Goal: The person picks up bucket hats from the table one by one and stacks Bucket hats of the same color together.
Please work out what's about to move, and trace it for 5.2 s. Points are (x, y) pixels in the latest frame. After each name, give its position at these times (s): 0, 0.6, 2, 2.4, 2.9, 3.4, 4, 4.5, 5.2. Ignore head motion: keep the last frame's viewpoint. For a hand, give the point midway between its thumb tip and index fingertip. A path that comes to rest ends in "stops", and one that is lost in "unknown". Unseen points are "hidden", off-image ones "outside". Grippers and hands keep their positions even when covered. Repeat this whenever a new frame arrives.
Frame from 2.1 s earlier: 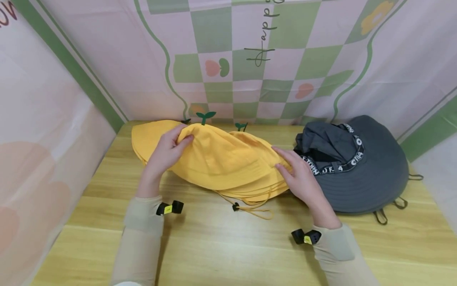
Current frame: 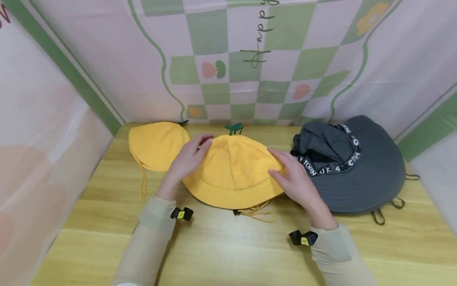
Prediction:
yellow bucket hat with green sprout: (156, 145) (156, 145) (160, 150) (162, 153) (162, 154) (165, 146) (159, 134) (162, 141) (201, 162)
left hand: (222, 138) (198, 130) (186, 133) (182, 136) (175, 134) (162, 124) (143, 120) (142, 121) (191, 136)

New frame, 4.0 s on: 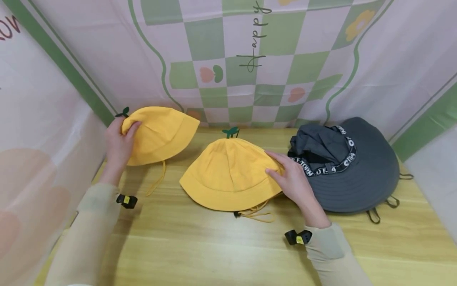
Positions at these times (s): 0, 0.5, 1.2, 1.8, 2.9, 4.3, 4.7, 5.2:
yellow bucket hat with green sprout: (159, 135) (161, 141) (198, 159) (216, 168) (228, 173) (230, 174) (224, 175) (215, 172)
left hand: (144, 123) (142, 123) (190, 137) (217, 144) (234, 143) (223, 154) (214, 161) (205, 156)
right hand: (276, 160) (277, 160) (278, 160) (279, 159) (274, 162) (273, 164) (267, 167) (257, 170)

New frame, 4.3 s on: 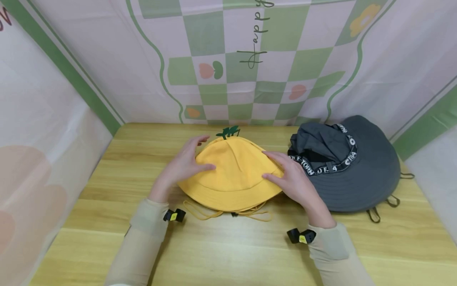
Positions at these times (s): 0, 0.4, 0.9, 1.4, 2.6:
yellow bucket hat with green sprout: (230, 173) (223, 174) (214, 171) (207, 171) (180, 156)
stack of yellow bucket hats: hidden (225, 198) (217, 195) (211, 195) (187, 180)
left hand: (222, 152) (213, 159) (204, 154) (218, 159) (196, 158)
right hand: (273, 163) (267, 166) (257, 169) (250, 176) (219, 177)

